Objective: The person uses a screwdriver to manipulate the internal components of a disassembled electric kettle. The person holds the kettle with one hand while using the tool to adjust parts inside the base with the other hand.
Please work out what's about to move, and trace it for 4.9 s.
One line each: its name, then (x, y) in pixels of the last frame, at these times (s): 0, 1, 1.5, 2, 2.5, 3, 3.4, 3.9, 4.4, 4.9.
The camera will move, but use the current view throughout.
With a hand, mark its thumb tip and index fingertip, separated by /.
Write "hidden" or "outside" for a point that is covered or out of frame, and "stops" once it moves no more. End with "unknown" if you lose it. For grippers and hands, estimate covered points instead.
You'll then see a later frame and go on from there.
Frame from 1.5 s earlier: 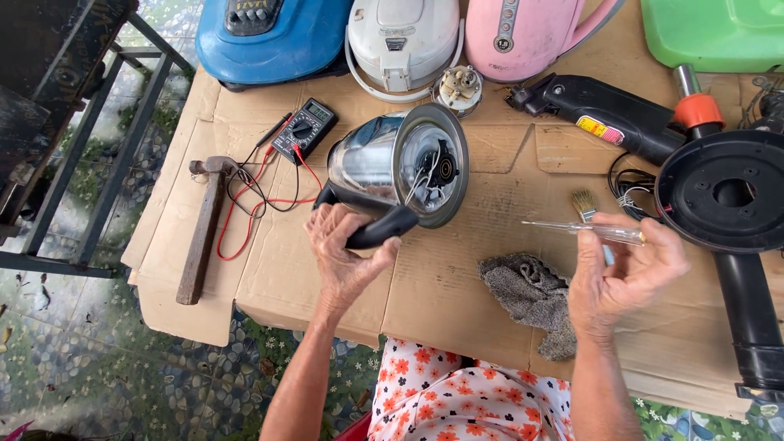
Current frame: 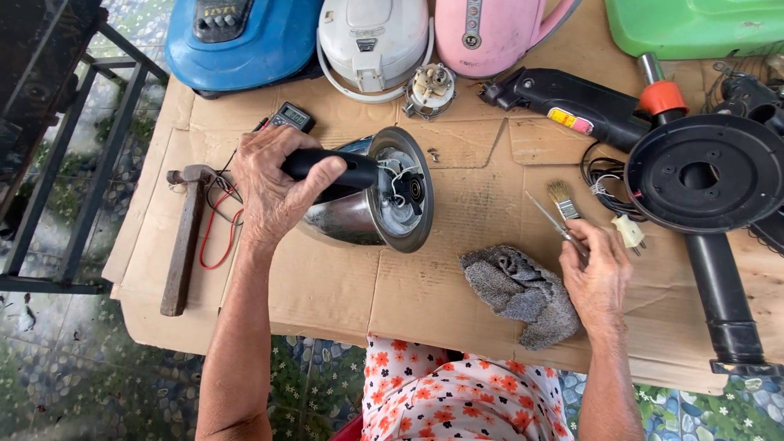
steel electric kettle with black handle: (365, 192) (347, 210) (350, 210) (356, 200) (361, 203) (363, 210) (363, 209) (366, 205) (361, 196) (355, 191)
clear-handled tester screwdriver: (559, 228) (450, 228) (441, 241) (437, 199) (418, 207) (436, 225) (446, 222) (443, 221) (479, 216) (458, 214)
left hand: (343, 163)/(323, 155) (269, 147)/(272, 163) (278, 143)/(277, 161) (282, 130)/(277, 144) (297, 131)/(292, 146) (312, 141)/(302, 160) (308, 141)/(301, 160) (312, 134)/(306, 153) (294, 125)/(292, 141) (280, 115)/(284, 139)
right hand: (570, 241)/(571, 223) (465, 236)/(466, 220) (440, 251)/(445, 242) (445, 201)/(481, 179) (427, 208)/(432, 189) (445, 227)/(458, 210) (462, 221)/(479, 209) (462, 223)/(466, 209) (497, 219)/(513, 209) (473, 214)/(485, 206)

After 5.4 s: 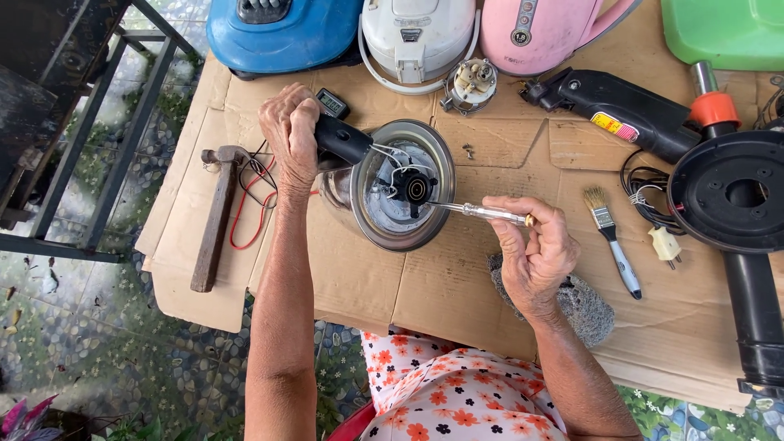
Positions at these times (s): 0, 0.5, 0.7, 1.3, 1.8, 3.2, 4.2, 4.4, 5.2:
clear-handled tester screwdriver: (483, 211) (484, 209) (482, 214) (489, 199) (488, 191) (480, 180) (484, 180) (481, 189) (481, 182)
left hand: (311, 102)/(321, 119) (311, 102)/(320, 118) (309, 103)/(320, 119) (310, 101)/(318, 120) (304, 102)/(308, 124) (289, 121)/(300, 132) (289, 124)/(299, 141) (290, 124)/(301, 140) (295, 122)/(306, 138)
right hand: (495, 213)/(510, 207) (498, 213)/(511, 206) (487, 217)/(507, 211) (497, 200)/(505, 191) (505, 190)/(504, 181) (492, 182)/(507, 164) (501, 175)/(506, 165) (496, 193)/(499, 180) (498, 172)/(498, 161)

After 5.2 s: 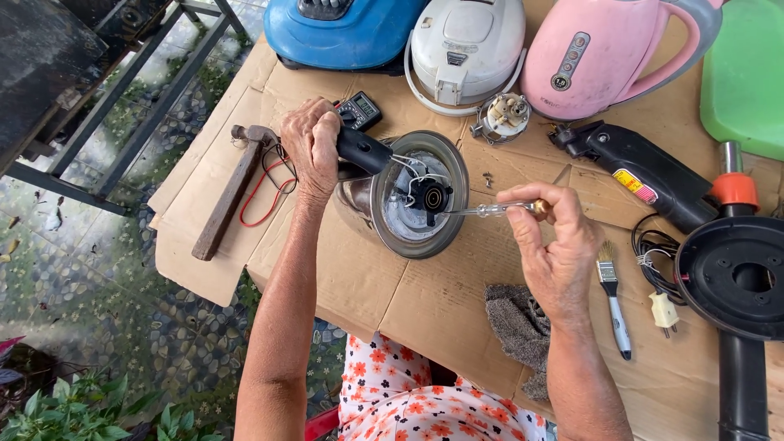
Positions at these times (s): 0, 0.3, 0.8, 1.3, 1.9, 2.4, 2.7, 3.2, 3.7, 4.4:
clear-handled tester screwdriver: (496, 209) (494, 210) (499, 208) (505, 201) (503, 209) (507, 198) (508, 197) (513, 193) (515, 201) (518, 204)
right hand: (514, 203)/(516, 193) (507, 205)/(512, 192) (516, 206)/(520, 192) (523, 202)/(531, 190) (523, 207)/(528, 196) (521, 193)/(528, 186) (524, 193)/(540, 185) (543, 192)/(540, 168) (543, 203)/(544, 211) (546, 206)/(543, 203)

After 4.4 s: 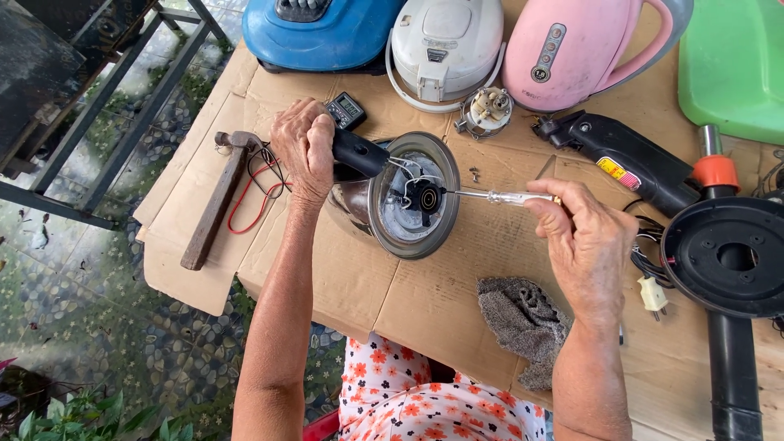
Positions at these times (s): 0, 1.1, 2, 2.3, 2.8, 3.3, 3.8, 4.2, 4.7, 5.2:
steel electric kettle with black handle: (394, 190) (418, 195) (404, 199) (403, 197) (401, 197) (398, 197) (400, 199) (399, 201) stops
clear-handled tester screwdriver: (506, 197) (519, 205) (517, 230) (512, 229) (498, 237) (486, 243) (462, 270) (494, 256) (486, 249) (494, 239)
left hand: (324, 123)/(324, 140) (401, 109)/(385, 129) (357, 119)/(353, 139) (350, 119)/(350, 137) (347, 118)/(349, 138) (329, 119)/(337, 138) (326, 128)/(337, 141) (325, 132)/(339, 144) (330, 127)/(339, 146) (332, 131)/(340, 149)
right hand: (533, 198)/(530, 194) (519, 204)/(518, 188) (558, 237)/(555, 224) (549, 235)/(548, 225) (515, 242)/(522, 235) (500, 264)/(500, 245) (460, 299)/(470, 282) (515, 277)/(516, 260) (500, 268)/(500, 252) (522, 245)/(513, 234)

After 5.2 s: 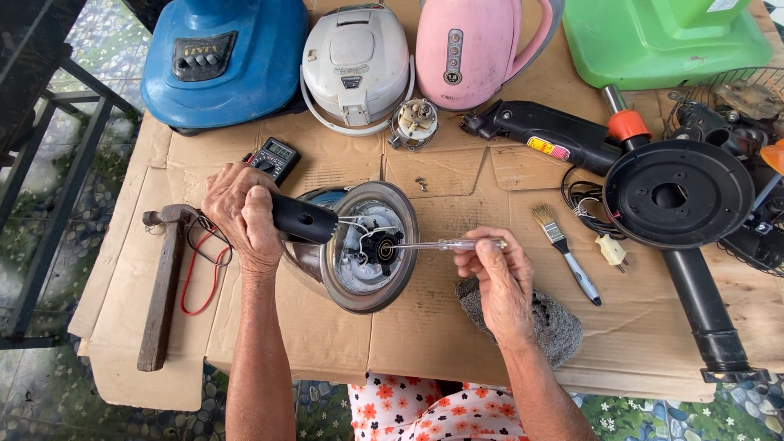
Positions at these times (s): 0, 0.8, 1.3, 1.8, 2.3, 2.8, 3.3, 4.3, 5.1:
right hand: (481, 243)/(470, 235) (485, 251)/(478, 242) (489, 248)/(481, 240) (495, 245)/(488, 237) (486, 241)/(478, 235) (476, 245)/(469, 237) (479, 246)/(472, 239) (470, 261)/(465, 248) (471, 260)/(475, 244)

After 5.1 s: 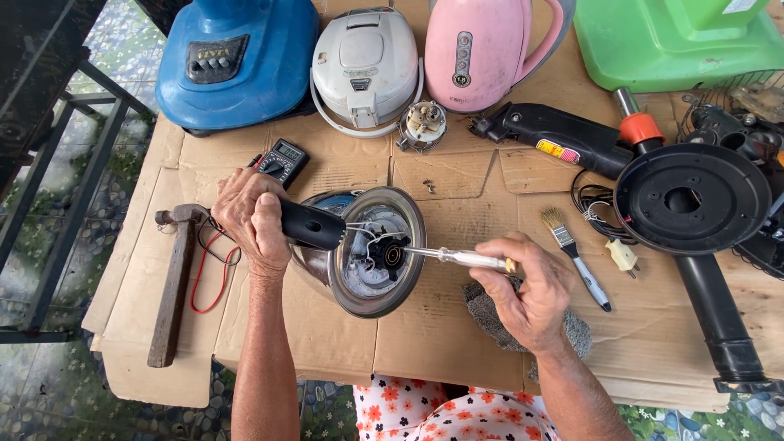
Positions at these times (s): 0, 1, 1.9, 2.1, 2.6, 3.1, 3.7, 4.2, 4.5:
clear-handled tester screwdriver: (462, 257) (459, 255) (450, 266) (448, 274) (449, 263) (461, 255) (455, 253) (459, 258) (474, 249)
left hand: (271, 196)/(285, 209) (272, 195)/(286, 208) (274, 195)/(287, 208) (272, 195)/(286, 208) (270, 194)/(285, 208) (271, 190)/(286, 205) (295, 188)/(300, 201) (299, 187)/(303, 201) (290, 189)/(297, 202)
right hand: (477, 265)/(481, 248) (470, 261)/(473, 252) (462, 276)/(468, 265) (457, 282)/(463, 273) (461, 276)/(466, 263) (478, 261)/(479, 252) (470, 259)/(477, 251) (479, 264)/(481, 252) (500, 257)/(500, 245)

